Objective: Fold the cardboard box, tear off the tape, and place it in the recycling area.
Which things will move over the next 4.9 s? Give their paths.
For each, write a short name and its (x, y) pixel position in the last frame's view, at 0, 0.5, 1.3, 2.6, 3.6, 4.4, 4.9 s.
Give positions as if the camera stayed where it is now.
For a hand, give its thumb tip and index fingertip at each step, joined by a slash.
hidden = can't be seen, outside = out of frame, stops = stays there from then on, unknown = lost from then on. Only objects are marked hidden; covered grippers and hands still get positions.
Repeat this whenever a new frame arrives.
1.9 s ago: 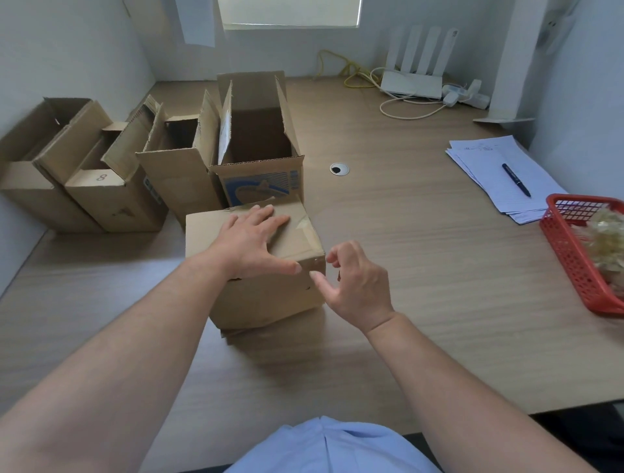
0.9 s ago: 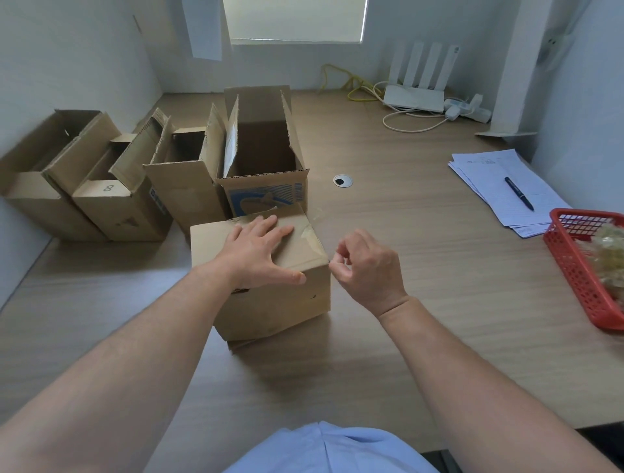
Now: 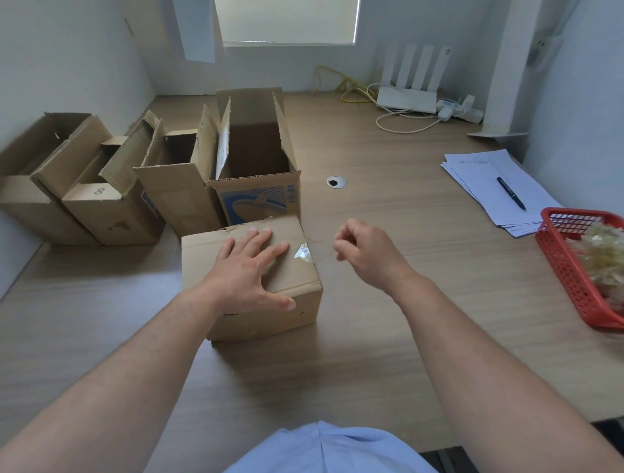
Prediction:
small cardboard box marked 36: (255, 279) (255, 279) (256, 280) (256, 281) (312, 257) (304, 282) (304, 282)
strip of clear yellowish packing tape: (310, 251) (309, 246) (318, 245) (317, 254) (302, 229) (298, 260) (300, 259)
left hand: (293, 299)/(287, 236) (299, 294)/(288, 236) (302, 292)/(287, 237) (302, 295)/(286, 239) (307, 292)/(274, 231) (301, 286)/(268, 239) (301, 287)/(269, 239)
right hand: (337, 241)/(338, 246) (313, 254)/(322, 247) (329, 234)/(322, 242) (315, 251)/(317, 259) (296, 218)/(298, 217) (299, 248)/(300, 250) (293, 250)/(298, 250)

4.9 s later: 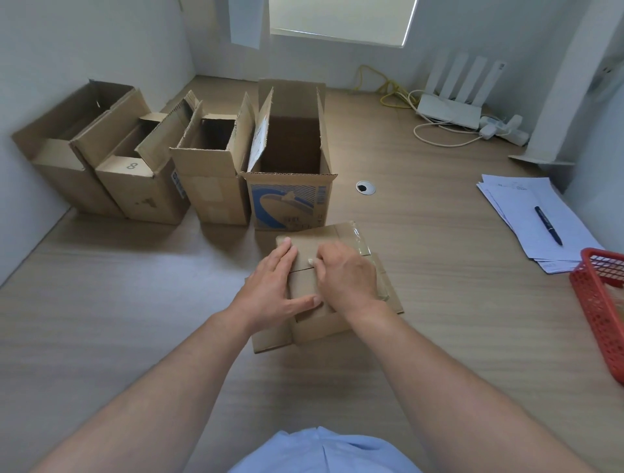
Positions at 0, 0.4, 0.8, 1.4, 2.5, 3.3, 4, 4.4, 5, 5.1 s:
small cardboard box marked 36: (324, 290) (326, 289) (327, 284) (309, 300) (301, 304) stops
strip of clear yellowish packing tape: (322, 264) (353, 255) (350, 252) (342, 266) (344, 274) (344, 276) (344, 277) (343, 276) stops
left hand: (320, 295)/(294, 239) (324, 292)/(303, 237) (358, 308)/(320, 238) (318, 332)/(306, 253) (331, 321)/(310, 249) stops
right hand: (318, 255)/(322, 256) (374, 247)/(374, 247) (364, 234)/(366, 246) (350, 260)/(344, 267) (355, 263)/(354, 276) (331, 240)/(332, 243) (332, 238)/(331, 242) (348, 234)/(345, 239) (366, 229)/(357, 222) (359, 249)/(346, 227)

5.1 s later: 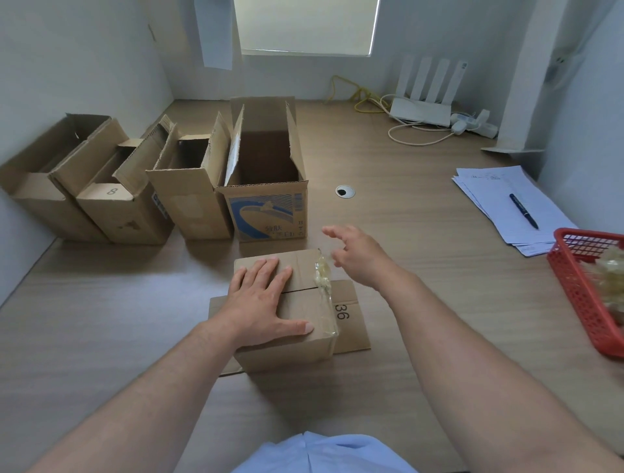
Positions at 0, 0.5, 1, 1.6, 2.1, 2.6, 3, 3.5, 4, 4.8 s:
strip of clear yellowish packing tape: (324, 272) (324, 279) (324, 285) (324, 285) (324, 284) (324, 284) (323, 281) (305, 242) stops
left hand: (311, 320)/(289, 259) (310, 321)/(287, 259) (310, 320)/(285, 261) (307, 317)/(292, 269) (308, 317)/(291, 269) (309, 319)/(291, 269) (301, 350)/(294, 273) (297, 288)/(285, 255) (295, 278)/(287, 250) (294, 277)/(289, 249)
right hand: (336, 250)/(323, 230) (335, 269)/(328, 267) (360, 292)/(355, 270) (342, 322)/(339, 322) (320, 319)/(329, 310) (330, 319)/(334, 313) (334, 346)/(317, 323) (319, 284)/(323, 268) (314, 251)/(326, 254) (317, 250)/(328, 259)

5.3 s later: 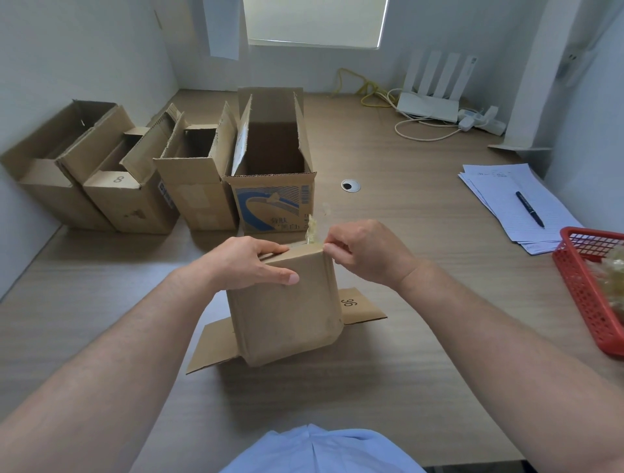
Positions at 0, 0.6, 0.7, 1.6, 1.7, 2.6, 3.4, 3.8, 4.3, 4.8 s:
small cardboard box marked 36: (285, 302) (287, 303) (288, 304) (284, 296) (283, 296) (284, 291) (282, 290) (300, 297) (407, 296) (503, 283)
strip of clear yellowish packing tape: (312, 231) (314, 230) (314, 231) (323, 257) (322, 270) (317, 258) (314, 246) (351, 263) (464, 237) (616, 239)
left hand: (301, 269)/(294, 242) (304, 272)/(293, 243) (304, 275)/(292, 245) (296, 311)/(296, 257) (296, 321)/(295, 268) (305, 309)/(295, 278) (300, 319)/(297, 272) (314, 332)/(318, 281) (426, 331)/(417, 283) (526, 309)/(509, 266)
right hand: (327, 244)/(332, 247) (323, 251)/(325, 250) (323, 244)/(325, 248) (333, 279)/(335, 286) (328, 288)/(333, 296) (329, 253)/(331, 234) (323, 254)/(321, 249) (359, 273)/(355, 266) (472, 243)/(473, 238) outside/(621, 246)

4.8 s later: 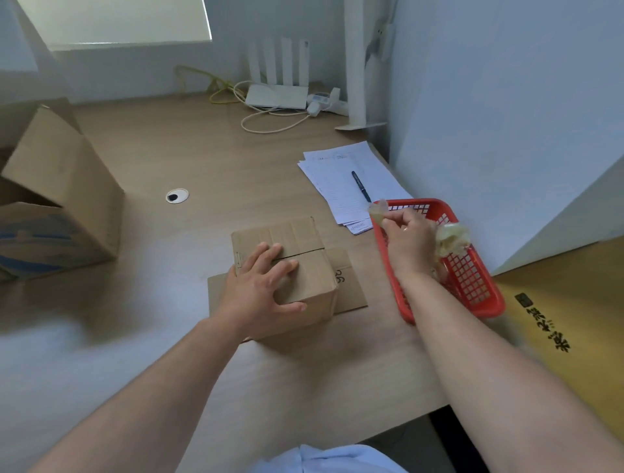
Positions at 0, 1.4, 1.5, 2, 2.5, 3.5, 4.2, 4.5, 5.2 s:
small cardboard box marked 36: (285, 279) (254, 310) (234, 322) (205, 356) (205, 350) (221, 324) (215, 333) stops
strip of clear yellowish packing tape: (380, 212) (422, 236) stops
left hand: (304, 303)/(295, 259) (268, 328)/(263, 290) (248, 338)/(233, 291) (203, 378)/(129, 322) (201, 386)/(143, 323) (193, 398)/(180, 320) (218, 404)/(148, 321) (221, 396)/(153, 321) (214, 335)/(150, 300)
right hand: (389, 218)/(387, 217) (272, 280)/(299, 255) (255, 293)/(283, 266) (230, 341)/(266, 289) (226, 279)/(234, 292) (250, 241)/(258, 260) (230, 339)/(259, 279) (227, 331)/(264, 281) (243, 306)/(262, 278)

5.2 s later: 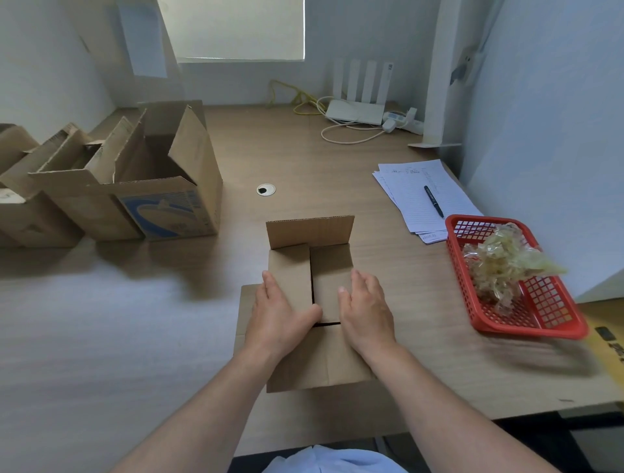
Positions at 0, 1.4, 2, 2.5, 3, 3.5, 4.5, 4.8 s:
small cardboard box marked 36: (312, 302) (315, 292) (313, 276) (320, 288) (308, 291) (305, 297) (296, 314) (297, 314)
left hand: (314, 304)/(262, 267) (253, 269)/(271, 274) (244, 242)/(282, 267) (262, 239)/(282, 256) (286, 268)/(274, 255) (258, 284)/(257, 264) (281, 327)/(266, 307) (280, 330)/(266, 302)
right hand: (339, 284)/(353, 265) (375, 264)/(356, 261) (367, 232)/(340, 258) (357, 245)/(339, 255) (341, 251)/(337, 247) (313, 293)/(314, 272) (290, 304)/(299, 274) (292, 306)/(299, 276)

